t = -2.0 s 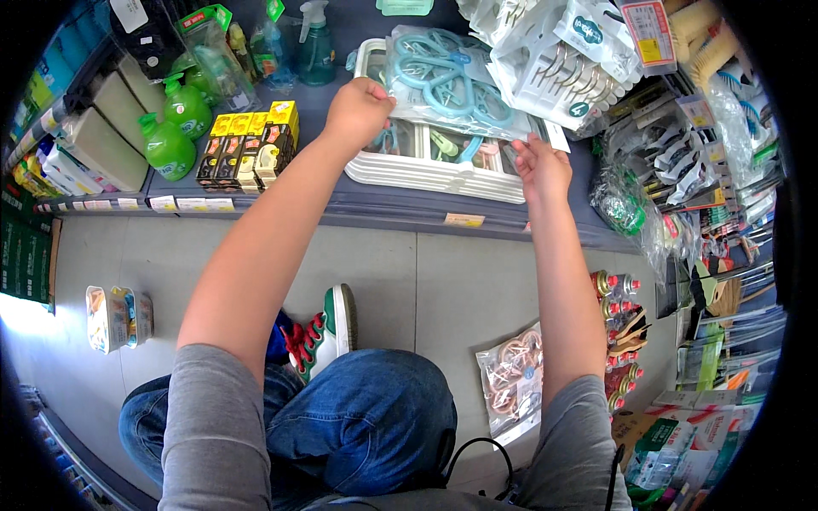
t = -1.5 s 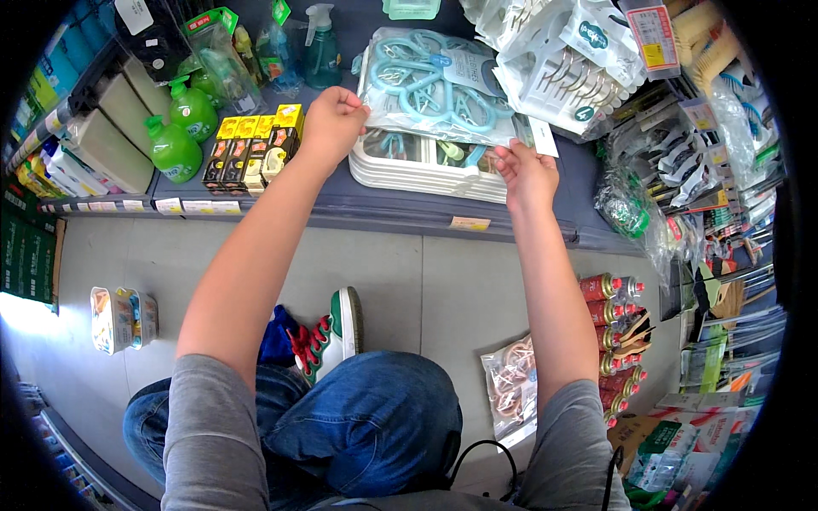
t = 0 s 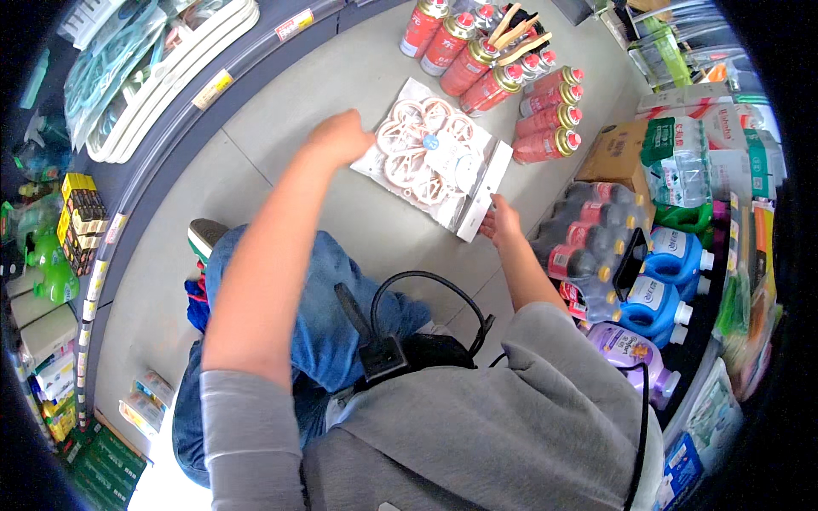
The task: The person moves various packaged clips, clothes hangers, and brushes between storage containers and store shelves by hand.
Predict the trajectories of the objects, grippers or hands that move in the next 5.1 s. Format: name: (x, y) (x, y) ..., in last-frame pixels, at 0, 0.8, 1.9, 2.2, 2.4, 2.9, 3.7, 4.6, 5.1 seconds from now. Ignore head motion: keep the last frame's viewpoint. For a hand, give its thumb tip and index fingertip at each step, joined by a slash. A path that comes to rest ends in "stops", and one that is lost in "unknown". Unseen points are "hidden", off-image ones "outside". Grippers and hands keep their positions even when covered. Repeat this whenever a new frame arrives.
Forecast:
packaged pink clip hanger: (431, 156) (435, 157) (340, 81) (199, 117) (171, 163) (149, 232) (116, 138) (104, 87) (106, 69)
left hand: (366, 135)/(352, 118) (371, 163)/(365, 151) (233, 183)/(227, 176) (158, 254)/(144, 230) (137, 272)/(130, 239) (140, 303)/(132, 283) (78, 201)/(82, 184) (68, 127)/(79, 115) (66, 110)/(80, 97)
right hand: (493, 192)/(489, 201) (476, 197)/(475, 189) (450, 133)/(446, 116) (328, 139)/(319, 122) (287, 159)/(280, 146) (235, 191)/(229, 176) (235, 58)/(230, 43) (180, 48)/(178, 48) (177, 32)/(177, 36)

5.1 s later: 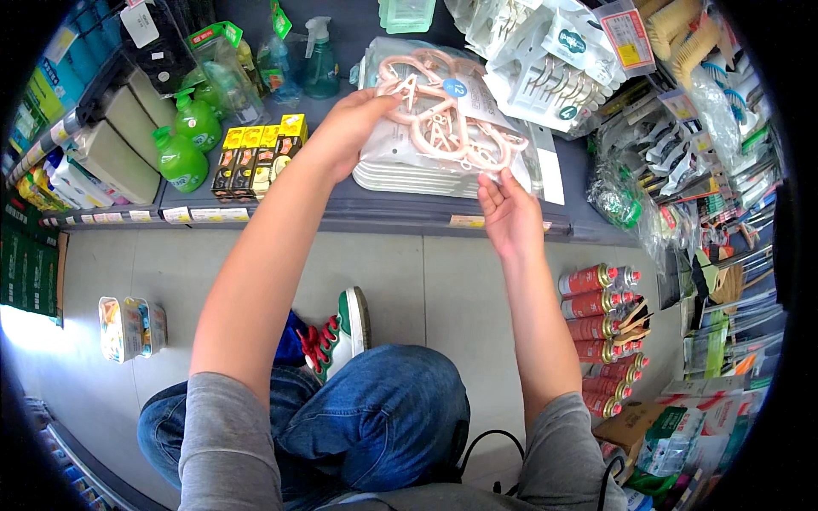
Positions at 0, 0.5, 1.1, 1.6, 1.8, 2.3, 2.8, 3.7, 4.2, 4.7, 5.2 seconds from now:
packaged pink clip hanger: (450, 118) (438, 83) (436, 77) (437, 71) stops
white basket of mostly yellow clothespins: (115, 328) (115, 328) (115, 328) (115, 328) (115, 328) (115, 328) (115, 328) (115, 328) (120, 324) (111, 322) (188, 277)
left hand: (397, 93)/(399, 94) (381, 107)/(374, 99) (383, 96)/(374, 93) (370, 87)/(370, 99) (373, 81)/(372, 94) (332, 119)/(334, 141) (171, 259)/(170, 283) (94, 342)/(93, 334) (107, 332)/(112, 322) (107, 346)/(101, 322) (191, 335)/(164, 271)
right hand: (508, 169)/(498, 165) (501, 124)/(495, 123) (498, 113)/(493, 115) (503, 111)/(491, 120) (503, 108)/(492, 115) (504, 147)/(492, 158) (410, 220)/(426, 247) (160, 326)/(164, 313) (115, 322)/(122, 302) (115, 311)/(121, 285) (204, 269)/(208, 234)

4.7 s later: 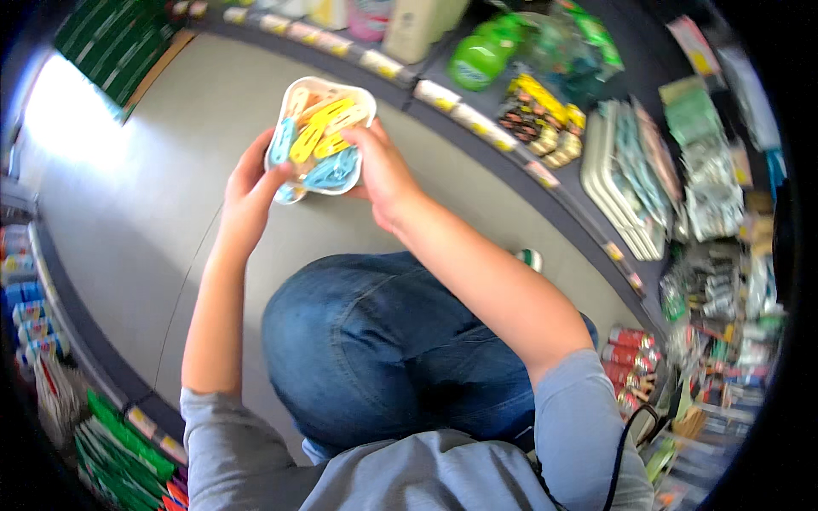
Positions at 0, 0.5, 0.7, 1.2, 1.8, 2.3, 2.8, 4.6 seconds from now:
white basket of mostly yellow clothespins: (321, 137) (554, 178) (555, 205) (354, 128) (278, 142) (291, 141) stops
bunch of yellow and black boxes: (542, 119) (542, 119) (542, 119) (542, 119) (542, 119) (542, 119) (542, 119) (520, 105)
left hand: (285, 160)/(276, 127) (502, 219)/(510, 148) (522, 236)/(526, 180) (281, 105)/(313, 113) (222, 132)/(256, 134) (285, 112)/(297, 99) (497, 86)/(484, 90) (488, 73)/(476, 83)
right hand: (347, 129)/(350, 108) (577, 185)/(562, 156) (572, 202)/(555, 189) (406, 113)/(376, 117) (321, 113)/(310, 125) (524, 122)/(504, 118) (597, 143)/(570, 144) (579, 122)/(549, 127)

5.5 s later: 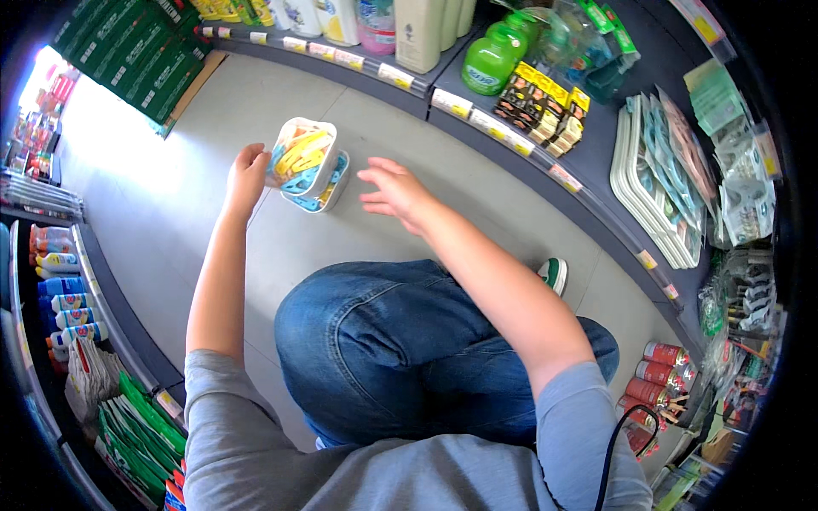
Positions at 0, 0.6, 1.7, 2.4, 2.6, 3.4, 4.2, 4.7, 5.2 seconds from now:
white basket of mostly yellow clothespins: (302, 157) (318, 160) (628, 147) (615, 150) (610, 149) (605, 143) stops
left hand: (264, 150)/(262, 145) (301, 187)/(293, 158) (609, 112)/(610, 123) (601, 120)/(601, 128) (598, 119)/(596, 128) (599, 148)/(579, 135) (403, 189)/(406, 182) (280, 180)/(279, 176) (295, 178)/(302, 175)
right hand: (360, 170)/(370, 158) (329, 180)/(349, 147) (647, 159)/(630, 148) (619, 160)/(617, 148) (609, 162)/(608, 149) (599, 164)/(606, 153) (604, 183)/(604, 180) (403, 197)/(406, 183) (324, 196)/(340, 176)

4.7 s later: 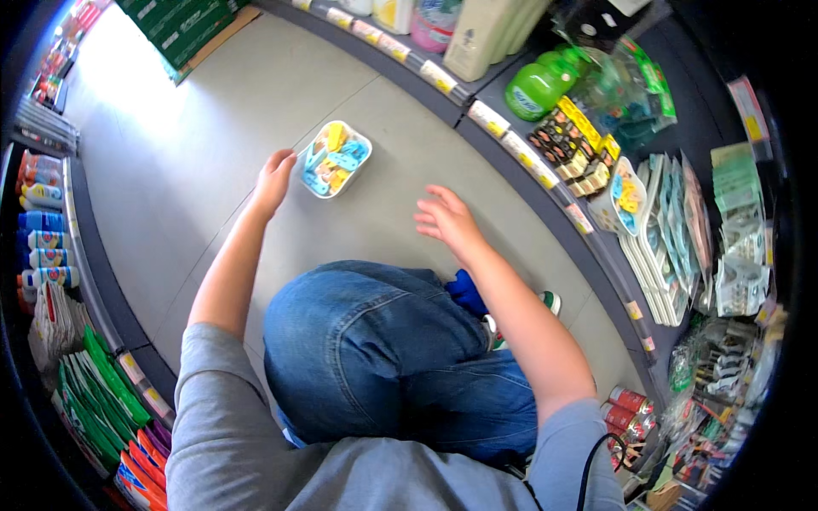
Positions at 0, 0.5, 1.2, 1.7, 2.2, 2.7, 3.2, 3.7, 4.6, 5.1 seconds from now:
white basket of mostly blue clothespins: (334, 158) (340, 157) (403, 154) (648, 244) (723, 280) (723, 243) (718, 217) (715, 196) (715, 193) (715, 188)
left hand: (294, 154)/(292, 149) (311, 155)/(317, 153) (365, 173)/(361, 139) (613, 242)/(602, 173) (717, 270)/(711, 227) (724, 230)/(713, 202) (714, 224)/(711, 201) (705, 198)/(704, 167) (696, 184)/(705, 161) (700, 177)/(699, 159)
right hand: (422, 202)/(425, 187) (339, 182)/(356, 164) (410, 192)/(434, 151) (610, 296)/(647, 236) (702, 294)/(716, 277) (710, 253)/(721, 244) (711, 225)/(720, 229) (712, 204)/(724, 206) (700, 203)/(721, 193) (698, 205)/(720, 197)

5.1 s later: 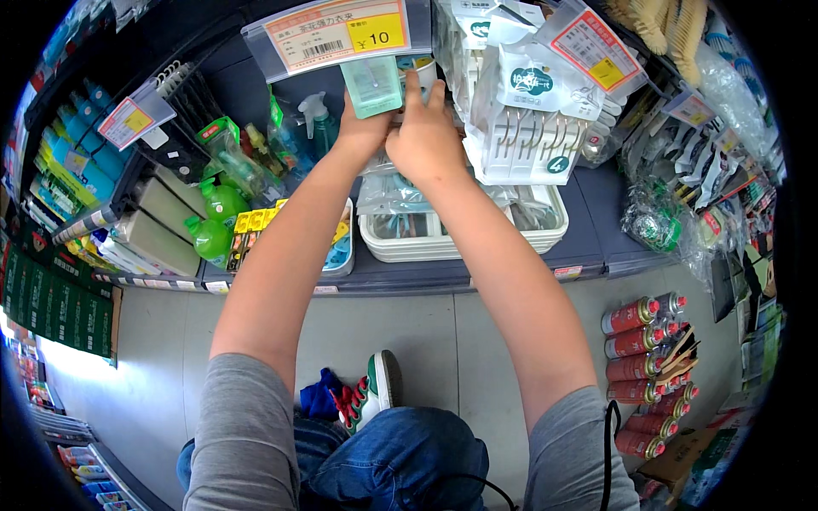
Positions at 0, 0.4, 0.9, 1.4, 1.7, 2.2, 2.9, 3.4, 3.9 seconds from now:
white basket of mostly blue clothespins: (412, 79) (410, 89) (413, 89) (418, 95) (418, 95) (418, 95) (418, 95) hidden hidden
blue cloth: (320, 395) (320, 395) (320, 395) (320, 395) (320, 395) (329, 392) (307, 390) (336, 412) outside
gray power bank: hidden hidden hidden hidden hidden hidden (404, 509) (404, 509) outside
left hand: (398, 93)/(389, 78) (392, 90)/(388, 84) (392, 90)/(396, 92) (314, 251)/(318, 255) (320, 388)/(324, 361) (325, 392)/(332, 372) (297, 377)/(308, 365) (319, 388)/(346, 373) (372, 492)/(389, 478)
right hand: (408, 125)/(428, 75) (410, 130)/(445, 76) (412, 134)/(438, 87) (444, 291)/(442, 284) (478, 372)/(478, 368) (528, 430)/(530, 430) (542, 474)/(564, 464) (536, 475)/(561, 465) outside

